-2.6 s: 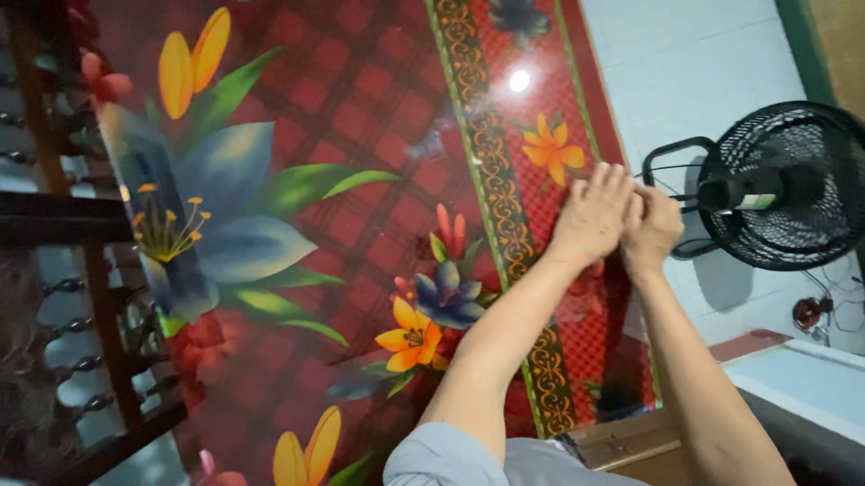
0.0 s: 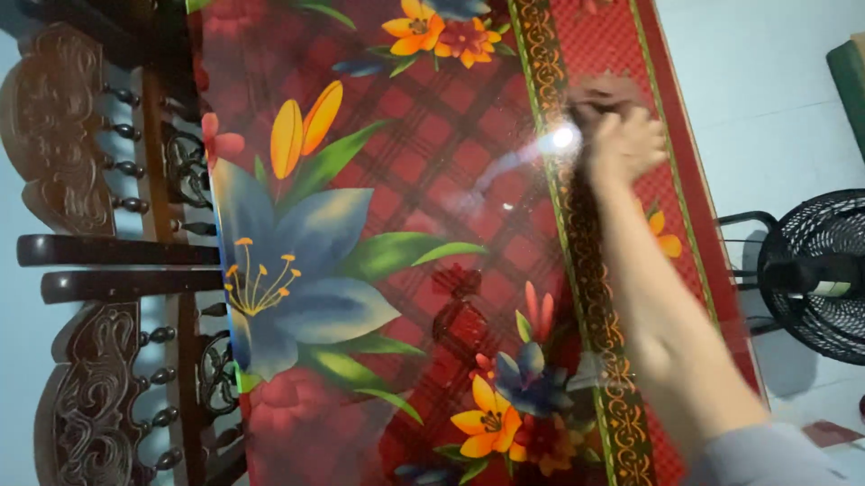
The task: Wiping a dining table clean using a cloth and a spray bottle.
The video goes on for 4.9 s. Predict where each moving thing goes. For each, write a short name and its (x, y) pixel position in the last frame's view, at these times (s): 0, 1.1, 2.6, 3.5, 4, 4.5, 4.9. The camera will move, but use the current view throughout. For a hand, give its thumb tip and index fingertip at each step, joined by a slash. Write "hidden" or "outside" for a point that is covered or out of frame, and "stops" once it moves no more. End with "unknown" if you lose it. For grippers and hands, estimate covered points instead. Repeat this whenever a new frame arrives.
brown cloth: (603, 103) (394, 219) (329, 207) (271, 192) (244, 168) (251, 316) (287, 450)
left hand: outside/(769, 475) (404, 243)/(393, 222) (342, 232)/(329, 205) (294, 237)/(265, 192) (252, 205)/(243, 174) (265, 372)/(247, 332) outside/(284, 462)
right hand: (616, 116)/(635, 122) (409, 243)/(412, 225) (352, 226)/(339, 207) (309, 229)/(286, 195) (262, 204)/(247, 167) (268, 365)/(249, 326) outside/(293, 461)

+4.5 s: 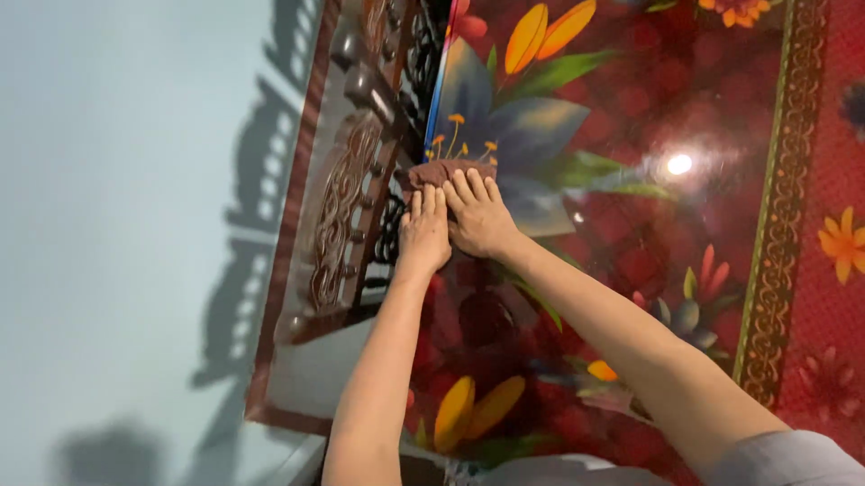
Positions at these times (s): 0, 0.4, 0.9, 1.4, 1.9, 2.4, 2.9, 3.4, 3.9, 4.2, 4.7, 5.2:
brown cloth: (450, 175) (450, 293) (434, 199) (477, 290) (472, 197) (504, 289) (495, 173) (512, 266) (514, 173) (530, 241) (561, 194) (565, 251)
left hand: (438, 229)/(437, 189) (448, 345)/(442, 302) (434, 237)/(429, 210) (477, 336)/(474, 298) (478, 226)/(472, 206) (501, 332)/(500, 298) (497, 204)/(491, 178) (511, 308)/(510, 275) (517, 203)/(511, 180) (525, 275)/(523, 246) (560, 235)/(561, 207) (557, 295)/(561, 263)
right hand: (448, 222)/(447, 182) (464, 348)/(457, 301) (445, 242)/(436, 208) (497, 349)/(489, 306) (488, 249)/(483, 212) (518, 353)/(513, 309) (506, 224)/(502, 184) (531, 327)/(524, 286) (526, 219)/(523, 186) (541, 291)/(538, 256) (571, 245)/(572, 211) (577, 304)/(578, 272)

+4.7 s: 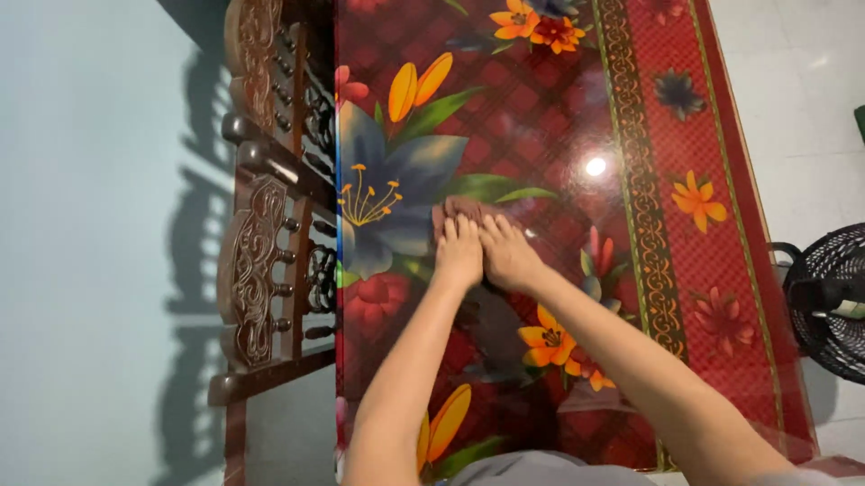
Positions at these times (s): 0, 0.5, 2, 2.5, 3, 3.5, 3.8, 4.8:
brown cloth: (466, 213) (481, 261) (530, 210) (530, 231) (553, 223) (552, 229) (550, 323) (528, 313)
left hand: (476, 248)/(471, 224) (486, 302)/(482, 273) (533, 254)/(532, 222) (532, 277)/(535, 247) (554, 267)/(557, 239) (543, 279)/(548, 246) (551, 374)/(557, 334) (535, 372)/(533, 328)
right hand: (486, 255)/(479, 225) (501, 305)/(495, 277) (546, 232)/(549, 234) (549, 255)/(550, 244) (570, 250)/(573, 248) (565, 259)/(565, 238) (568, 356)/(569, 334) (545, 338)/(544, 319)

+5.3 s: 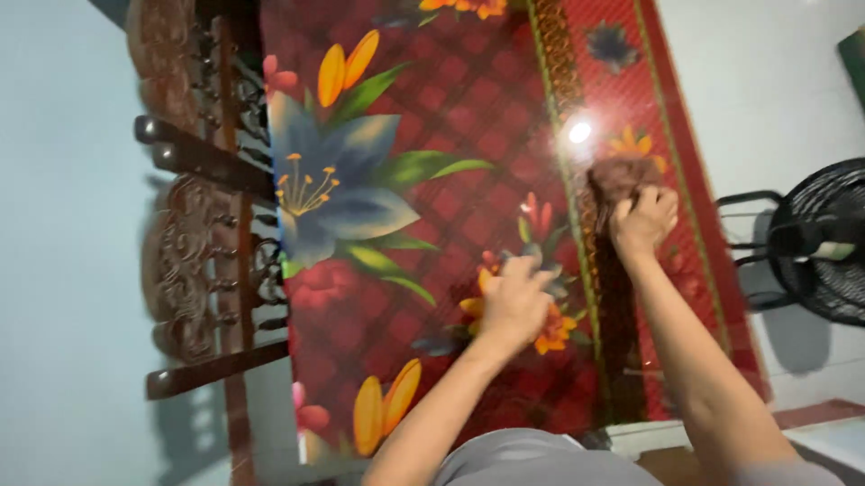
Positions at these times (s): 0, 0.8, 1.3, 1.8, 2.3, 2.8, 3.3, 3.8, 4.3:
brown cloth: (624, 181) (484, 278) (559, 233) (518, 313) (467, 313) (286, 285) (379, 375) (392, 297) (382, 393)
left hand: (544, 294)/(550, 273) (362, 335)/(356, 332) (464, 339)/(462, 323) (535, 342)/(539, 329) (482, 351)/(486, 329) (295, 305)/(299, 288) (401, 395)/(395, 376) (410, 317)/(411, 302) (400, 411)/(400, 398)
right hand: (622, 198)/(632, 192) (493, 308)/(489, 298) (548, 257)/(568, 251) (529, 358)/(531, 341) (487, 360)/(484, 337) (312, 315)/(296, 301) (414, 404)/(395, 388) (418, 327)/(410, 310) (419, 422)/(399, 406)

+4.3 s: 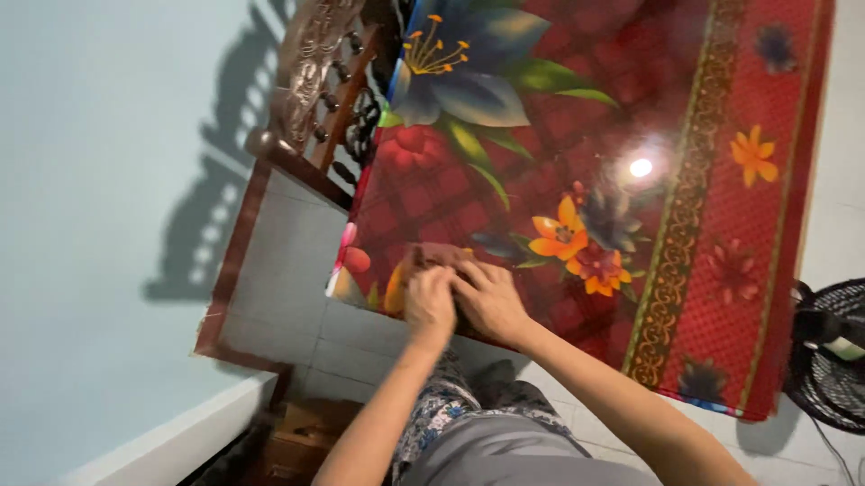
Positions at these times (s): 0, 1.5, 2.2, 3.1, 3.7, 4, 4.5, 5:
brown cloth: (438, 259) (626, 309) (426, 288) (704, 366) (746, 321) (758, 269) (760, 302) (734, 246)
left hand: (447, 283)/(449, 273) (624, 344)/(637, 333) (433, 310)/(436, 297) (705, 390)/(717, 383) (754, 353)/(760, 341) (757, 298)/(763, 285) (775, 327)/(772, 314) (741, 261)/(742, 252)
right hand: (460, 299)/(451, 275) (614, 352)/(626, 338) (448, 332)/(442, 311) (715, 403)/(721, 385) (754, 374)/(761, 352) (774, 317)/(789, 291) (795, 339)/(798, 319) (767, 265)/(761, 254)

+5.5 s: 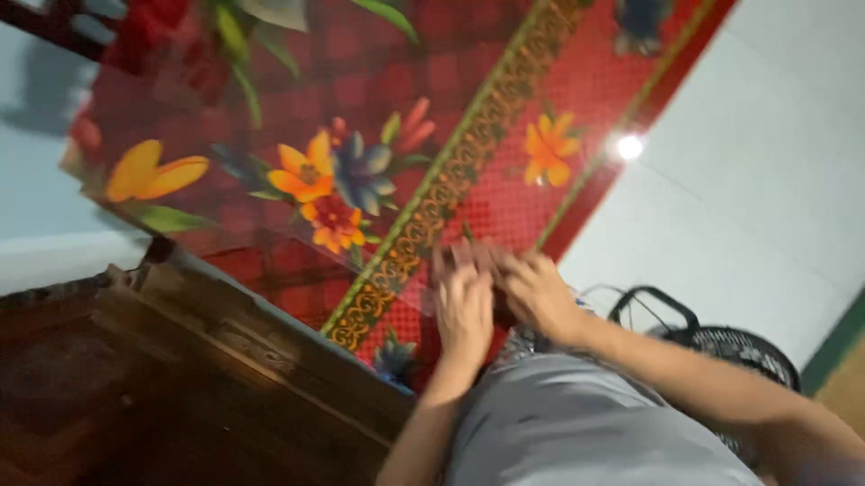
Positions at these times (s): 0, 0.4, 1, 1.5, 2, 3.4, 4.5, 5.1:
brown cloth: (472, 263) (396, 201) (500, 244) (411, 72) (571, 149) (448, 13) (439, 79) (523, 30)
left hand: (489, 288)/(487, 275) (416, 227)/(408, 217) (536, 278)/(526, 267) (550, 333)/(556, 305) (556, 308)/(552, 299) (453, 41)/(448, 25) (447, 116)/(441, 99) (535, 59)/(532, 45)
right hand: (510, 298)/(499, 280) (422, 212)/(410, 199) (541, 254)/(523, 240) (451, 84)/(441, 74) (612, 154)/(614, 157) (462, 26)/(466, 7) (457, 99)/(449, 76) (546, 41)/(544, 24)

